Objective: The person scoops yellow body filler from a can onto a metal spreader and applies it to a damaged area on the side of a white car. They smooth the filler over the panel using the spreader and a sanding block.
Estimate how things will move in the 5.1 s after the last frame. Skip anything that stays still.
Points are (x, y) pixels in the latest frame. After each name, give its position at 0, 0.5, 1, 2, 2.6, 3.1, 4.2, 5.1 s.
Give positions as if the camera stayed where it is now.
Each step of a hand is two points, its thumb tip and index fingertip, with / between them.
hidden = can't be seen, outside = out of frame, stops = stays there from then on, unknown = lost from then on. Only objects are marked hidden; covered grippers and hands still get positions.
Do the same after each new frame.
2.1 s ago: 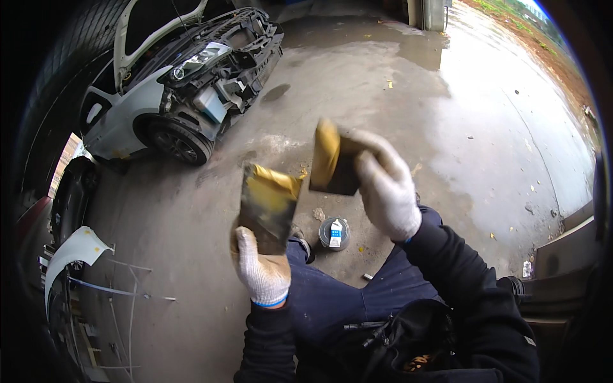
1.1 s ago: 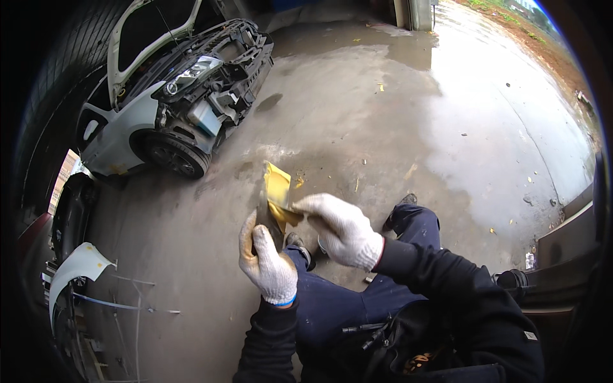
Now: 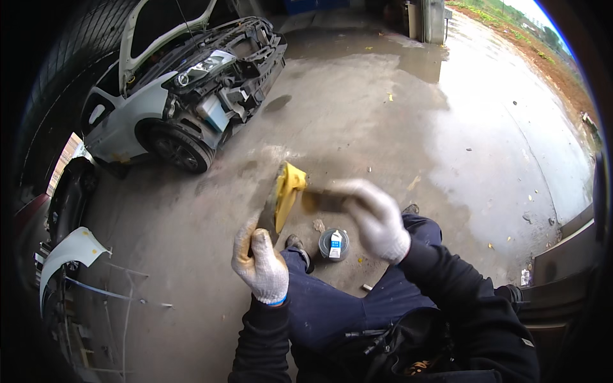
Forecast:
metal spreader with mound of yellow filler: (281, 203) (286, 197) (286, 218) (274, 223) (266, 219) (301, 227) (305, 190) (247, 227)
thin dark metal spreader: (328, 201) (310, 241) (324, 220) (336, 204) (326, 214) (323, 203) (320, 220) (263, 191)
left hand: (257, 228)/(259, 213) (258, 219)/(265, 204) (256, 235)/(269, 211) (251, 238)/(263, 212) (245, 239)/(252, 214) (286, 247)/(286, 227) (294, 221)/(288, 203) (219, 247)/(232, 220)
right hand: (339, 210)/(324, 192) (329, 239)/(317, 227) (339, 224)/(319, 209) (342, 200)/(331, 191) (339, 197)/(329, 194) (328, 192)/(324, 193) (340, 235)/(323, 219) (285, 205)/(262, 177)

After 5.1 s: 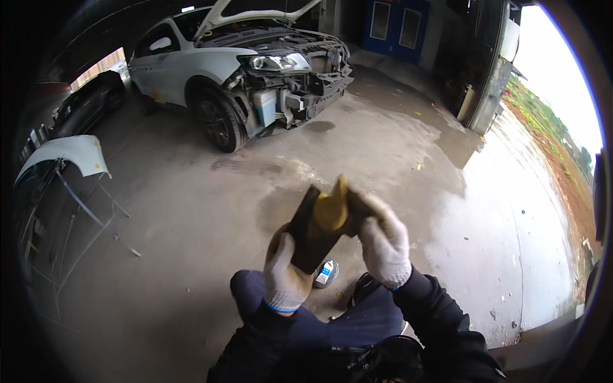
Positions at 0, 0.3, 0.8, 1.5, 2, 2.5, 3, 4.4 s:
metal spreader with mound of yellow filler: (317, 228) (305, 173) (248, 55) (117, 38) (142, 30) (131, 48) (123, 52) (125, 60)
thin dark metal spreader: (350, 208) (344, 165) (275, 44) (136, 10) (146, 33) (146, 40) (136, 39) (124, 61)
left hand: (286, 232)/(303, 216) (286, 187)/(291, 178) (227, 66)/(230, 58) (99, 41)/(109, 41) (132, 32)/(132, 35) (123, 49)/(124, 50) (116, 54)/(117, 55) (121, 62)/(122, 62)
right hand: (361, 225)/(354, 198) (350, 180)/(342, 162) (280, 51)/(273, 41) (140, 9)/(137, 8) (152, 33)/(148, 31) (148, 38)/(145, 39) (138, 37)/(137, 38) (125, 62)/(125, 61)

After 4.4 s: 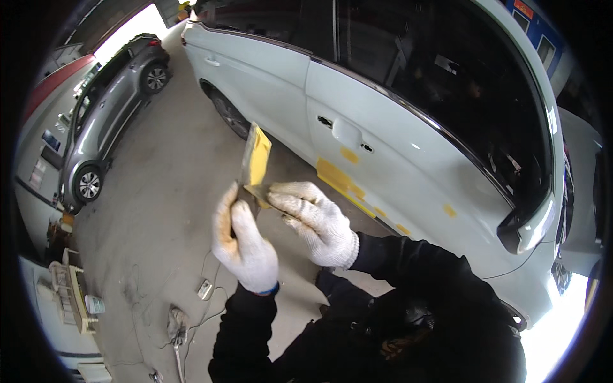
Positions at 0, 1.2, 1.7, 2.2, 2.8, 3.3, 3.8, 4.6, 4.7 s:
metal spreader with mound of yellow filler: (254, 168) (296, 180) (307, 183) (306, 190) (309, 190) (288, 172) (295, 168) stops
thin dark metal spreader: (264, 196) (328, 209) (329, 211) (335, 200) (314, 201) (325, 178) (331, 161) stops
left hand: (232, 208)/(229, 185) (280, 179)/(289, 175) (294, 183)/(302, 178) (295, 188)/(302, 184) (295, 194)/(304, 190) (279, 184)/(277, 176) (288, 179)/(282, 172) (293, 178)/(287, 171) (293, 178)/(287, 171)
right hand: (287, 217)/(270, 197) (331, 213)/(330, 207) (335, 212)/(334, 206) (340, 206)/(337, 196) (312, 209)/(308, 201) (327, 189)/(320, 177) (335, 171)/(326, 162) (331, 169)/(323, 166) (332, 169)/(323, 167)

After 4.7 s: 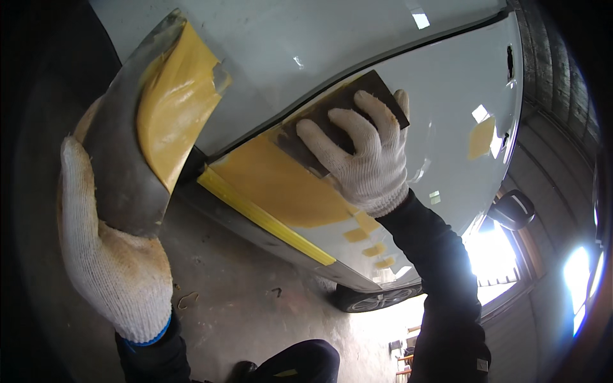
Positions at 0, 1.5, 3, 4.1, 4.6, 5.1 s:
metal spreader with mound of yellow filler: (148, 124) (201, 161) (174, 132) (167, 135) (157, 133) (163, 136)
thin dark metal spreader: (340, 124) (380, 219) (347, 132) (335, 127) (346, 150) (371, 210)
left hand: (114, 183)/(81, 140) (139, 187)/(136, 147) (96, 170)/(119, 137) (109, 179)/(106, 147) (124, 185)/(99, 144) (132, 190)/(108, 146)
right hand: (308, 147)/(305, 130) (367, 240)/(362, 224) (308, 164)/(317, 140) (304, 161)/(301, 134) (321, 185)/(317, 157) (349, 241)/(349, 216)

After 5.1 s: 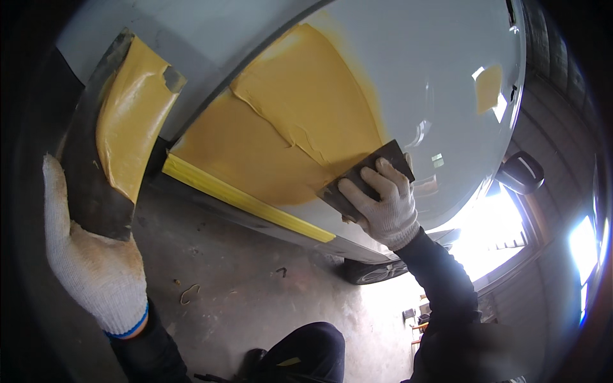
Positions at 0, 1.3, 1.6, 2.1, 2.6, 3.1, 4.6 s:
metal spreader with mound of yellow filler: (115, 134) (293, 202) (258, 184) (116, 120) (216, 180) (108, 94) (103, 120)
thin dark metal spreader: (367, 179) (395, 219) (320, 243) (385, 170) (415, 220) (344, 79) (312, 82)
left hand: (94, 200)/(62, 161) (222, 251)/(236, 198) (171, 242)/(199, 175) (52, 204)/(68, 146) (132, 219)/(142, 156) (66, 170)/(41, 138) (79, 181)/(61, 155)
right hand: (346, 216)/(342, 188) (371, 258)/(401, 212) (290, 286)/(290, 259) (362, 199)/(387, 152) (403, 239)/(398, 208) (313, 135)/(307, 80) (277, 119)/(267, 97)

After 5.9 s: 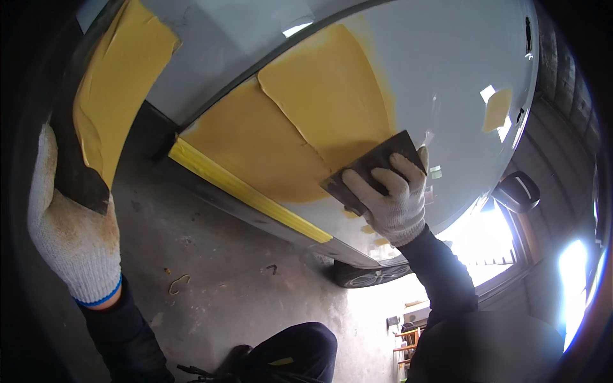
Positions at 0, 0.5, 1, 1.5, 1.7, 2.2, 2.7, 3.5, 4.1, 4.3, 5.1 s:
metal spreader with mound of yellow filler: (107, 103) (158, 122) (311, 216) (90, 75) (103, 79) (106, 86) (95, 92) (103, 95) (146, 108) (286, 205) (320, 237)
thin dark metal spreader: (374, 173) (397, 198) (411, 236) (347, 101) (334, 89) (323, 83) (343, 108) (388, 183) (400, 204) (438, 204) (348, 254)
left hand: (65, 166)/(55, 135) (72, 167)/(93, 119) (224, 219)/(243, 186) (40, 170)/(61, 107) (48, 168)/(70, 109) (58, 171)/(73, 121) (47, 174)/(64, 125) (56, 172)/(72, 131) (75, 167)/(109, 118) (199, 227)/(222, 181) (245, 264)/(273, 223)
right hand: (350, 198)/(347, 181) (367, 216)/(375, 200) (459, 264)/(378, 188) (310, 143)/(298, 111) (298, 134)/(284, 98) (281, 119)/(274, 91) (311, 139)/(303, 117) (365, 202)/(365, 189) (379, 224)/(383, 203) (431, 254)/(437, 214) (370, 244)/(351, 240)

